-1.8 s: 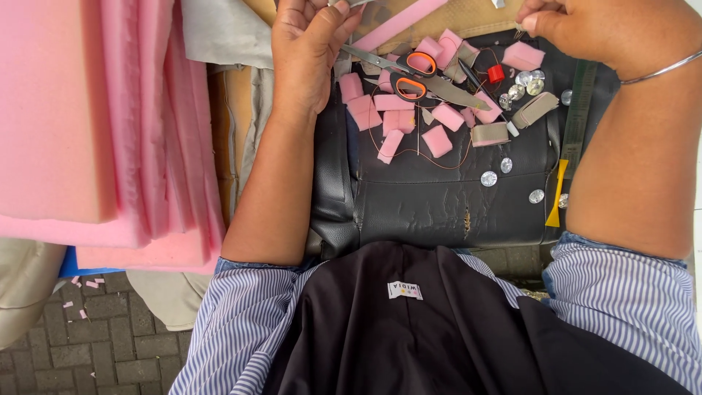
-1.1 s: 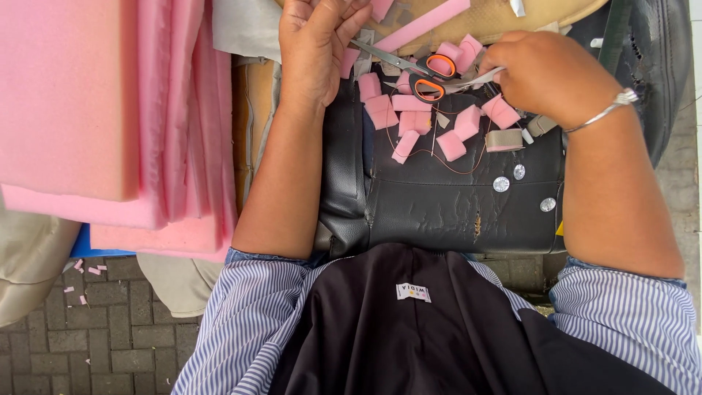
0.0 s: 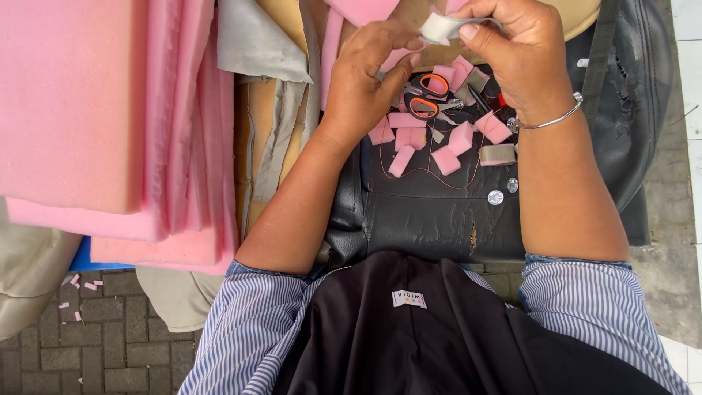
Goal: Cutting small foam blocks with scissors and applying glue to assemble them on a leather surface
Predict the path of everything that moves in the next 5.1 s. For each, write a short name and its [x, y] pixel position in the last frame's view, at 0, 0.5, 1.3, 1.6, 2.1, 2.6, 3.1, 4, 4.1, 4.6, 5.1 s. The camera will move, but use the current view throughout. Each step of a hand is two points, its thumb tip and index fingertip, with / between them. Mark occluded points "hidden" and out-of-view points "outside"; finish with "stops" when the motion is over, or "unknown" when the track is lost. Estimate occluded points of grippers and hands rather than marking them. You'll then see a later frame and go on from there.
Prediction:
orange and black scissors: [421, 93] [421, 93] [421, 93] [404, 96] [434, 58] [427, 61] [428, 59] [435, 64] [432, 61] [412, 75] [423, 63]
light grey leather strip: [450, 27] [415, 22] [358, 34] [359, 36] [370, 19] [382, 17] [391, 34] [383, 40] [379, 35] [359, 4] [366, 34]
left hand: [416, 53]/[418, 46] [406, 46]/[399, 20] [348, 16]/[343, 13] [350, 20]/outside [368, 29]/outside [379, 38]/outside [381, 61]/[393, 2] [385, 54]/outside [381, 44]/outside [364, 29]/outside [350, 38]/[370, 4]
right hand: [461, 28]/[456, 14] outside [474, 72]/[468, 68] [428, 105]/[427, 88] [468, 86]/[436, 56] [434, 82]/[420, 66] [430, 79]/[417, 69] [444, 81]/[431, 65] [443, 77]/[426, 66] [425, 94]/[401, 82] [436, 81]/[413, 77]

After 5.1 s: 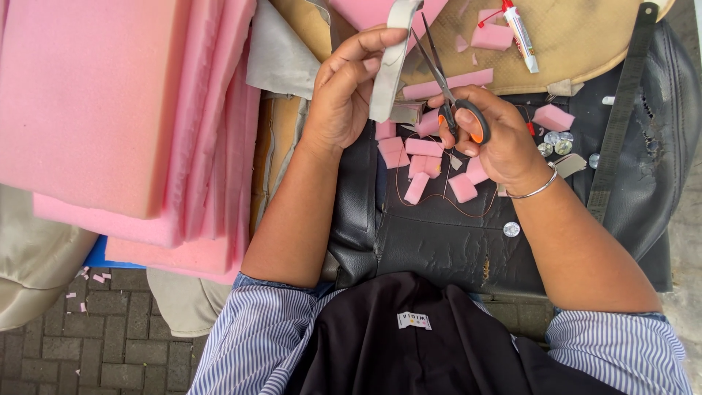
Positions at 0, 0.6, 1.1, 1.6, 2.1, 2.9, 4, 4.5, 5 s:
orange and black scissors: [448, 94] [456, 92] [447, 98] [459, 91] [457, 91] [457, 97] [436, 111] stops
light grey leather strip: [392, 61] [405, 38] [395, 34] [411, 46] [417, 51] [416, 62] [415, 54] [424, 65] [410, 81]
left hand: [376, 65]/[398, 34] [371, 83]/[401, 44] [389, 51]/[380, 21] [396, 60]/[393, 39] [401, 65]/[400, 43] [409, 73]/[408, 51] [403, 66]/[402, 37] [414, 73]/[396, 44] [420, 84]/[402, 46]
right hand: [458, 111]/[435, 104] [467, 108]/[444, 98] [456, 115]/[437, 109] [469, 109]/[447, 95] [463, 110]/[445, 99] [457, 113]/[447, 114] [433, 130]/[427, 128] stops

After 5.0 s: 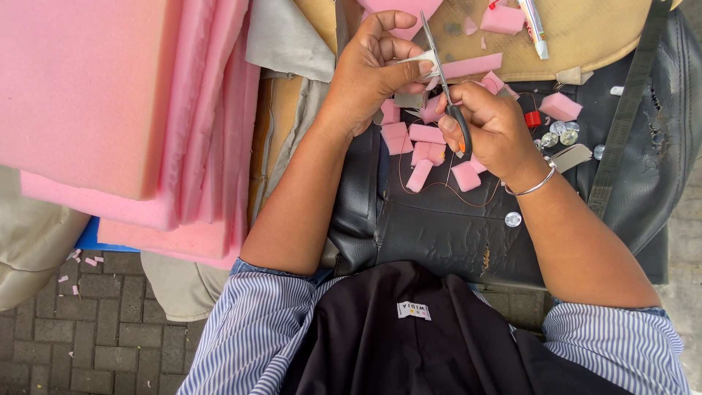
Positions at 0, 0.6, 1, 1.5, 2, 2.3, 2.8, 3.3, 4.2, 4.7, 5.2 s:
orange and black scissors: [448, 97] [478, 72] [474, 74] [473, 74] [461, 80] [454, 83] [445, 93] [449, 87] [456, 86] [458, 87] [498, 64]
light grey leather strip: [419, 63] hidden hidden hidden [405, 33] [421, 27] [420, 30] [431, 38] [441, 49] [446, 52] [436, 47]
left hand: [429, 67]/[412, 25] [417, 62]/[429, 48] [415, 57]/[415, 56] [414, 65]/[422, 60] [395, 41]/[405, 18] [405, 34]/[414, 25] [414, 41]/[407, 22] [427, 50]/[421, 30] [437, 59]/[432, 38] [440, 63]/[437, 42] [432, 55]/[428, 31]
right hand: [442, 118]/[435, 114] [464, 87]/[465, 78] [460, 90]/[462, 81] [459, 91]/[461, 79] [450, 103]/[449, 92] [447, 108]/[440, 101] [439, 118]/[432, 112] [441, 110]/[436, 111] [445, 107]/[444, 111] [448, 109]/[446, 112] [473, 84]/[483, 72]

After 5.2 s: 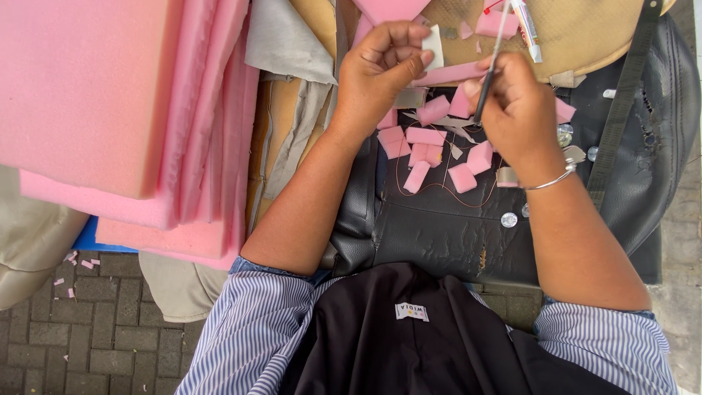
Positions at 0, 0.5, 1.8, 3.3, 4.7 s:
orange and black scissors: [493, 66] [502, 62] [495, 91] [495, 91] hidden
light grey leather strip: [432, 48] [423, 44] [479, 45] [422, 49] hidden
leather-covered pink foam block: [410, 98] [410, 98] [415, 93] [439, 48] [440, 49]
left hand: [428, 56]/[424, 32] [416, 46]/[410, 39] [400, 99]/[424, 81] [422, 49]/[432, 36] [438, 65]/[422, 24]
right hand: [468, 85]/[478, 73] [496, 86]/[511, 77] [484, 42]/[488, 40] [446, 74]/[438, 50] [447, 69]/[461, 17]

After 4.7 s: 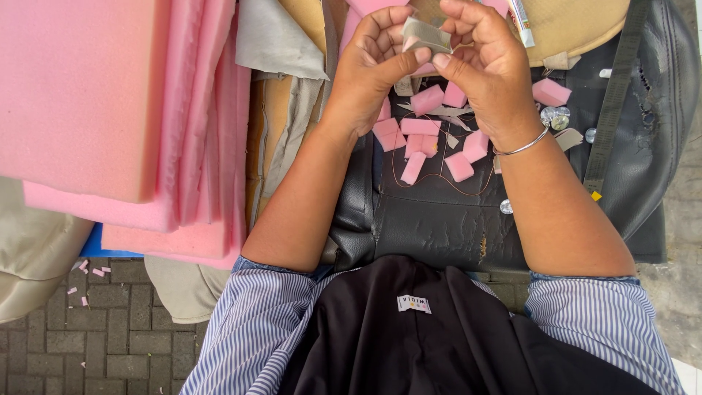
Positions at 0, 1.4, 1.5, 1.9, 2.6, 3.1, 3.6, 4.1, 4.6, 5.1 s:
orange and black scissors: hidden [428, 47] [426, 51] [427, 52] [433, 57] [433, 60] [445, 60] [460, 34] [451, 92] [451, 92]
leather-covered pink foam block: [427, 38] [383, 15] [388, 19] [395, 24] [391, 25] [391, 29] [387, 28] [386, 20] [413, 33] [427, 43]
left hand: [426, 54]/[408, 14] [381, 25]/outside [384, 29]/[386, 1] [392, 34]/[396, 5] [389, 38]/[392, 12] [391, 42]/[392, 10] [388, 42]/[383, 1] [394, 29]/[377, 14] [398, 25]/[398, 25] [414, 37]/[411, 36]
right hand: [435, 58]/[445, 5] [425, 74]/[419, 48] [421, 77]/[419, 50] [420, 77]/[424, 59] [428, 79]/[427, 66] [433, 76]/[428, 74] [442, 73]/[435, 69] [459, 57]/[467, 31] [454, 57]/[459, 50] [444, 44]/[456, 45]

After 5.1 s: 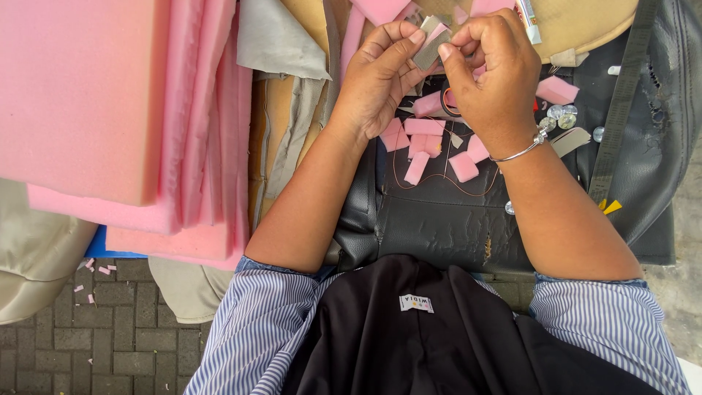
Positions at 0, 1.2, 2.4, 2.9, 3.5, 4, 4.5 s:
orange and black scissors: [450, 97] [450, 97] [450, 97] [450, 97] [450, 97] [450, 97] [451, 63]
leather-covered pink foam block: [430, 43] [431, 45] [445, 44] [436, 43] [436, 47] [428, 46] [409, 33]
left hand: [417, 37]/[414, 35] [418, 35]/[417, 37] [435, 63]/[431, 30] [425, 48]/[416, 30] [430, 53]/[430, 24] [418, 44]/[424, 17] [415, 47]/[414, 4]
right hand: [448, 43]/[460, 45] [442, 51]/[427, 47] [445, 57]/[464, 4] [436, 71]/[455, 7] [452, 47]/[456, 26] [463, 37]/[455, 28] [448, 99]/[470, 72]

